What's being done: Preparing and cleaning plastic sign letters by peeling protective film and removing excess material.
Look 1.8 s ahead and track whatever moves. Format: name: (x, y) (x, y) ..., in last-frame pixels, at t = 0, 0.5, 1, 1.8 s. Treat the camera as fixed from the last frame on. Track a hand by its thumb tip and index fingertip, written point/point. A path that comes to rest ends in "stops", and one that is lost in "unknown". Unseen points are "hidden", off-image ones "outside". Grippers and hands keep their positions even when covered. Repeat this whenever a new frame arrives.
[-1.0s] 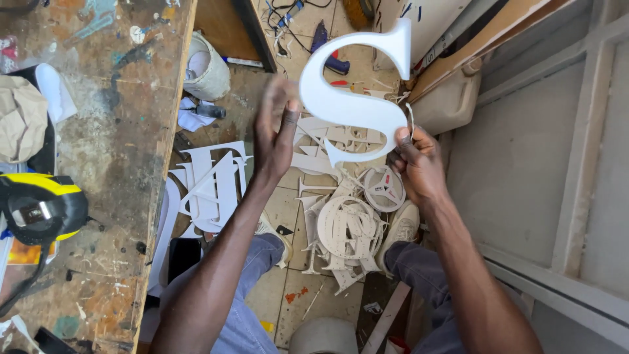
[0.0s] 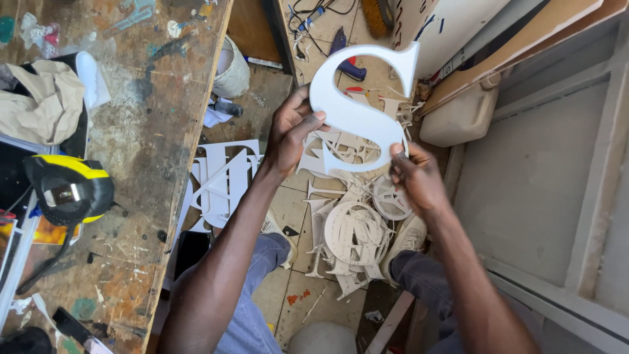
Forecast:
white plastic letter S: (360, 112) (381, 91) (363, 74) (367, 131)
curved white plastic strip: (405, 146) (519, 109) (419, 129) (442, 132)
left hand: (323, 110)/(326, 88) (352, 140)/(353, 134) (361, 134)/(358, 130) (323, 106)/(320, 81)
right hand: (393, 144)/(394, 160) (499, 113)/(495, 107) (402, 133)/(399, 127) (423, 137)/(420, 137)

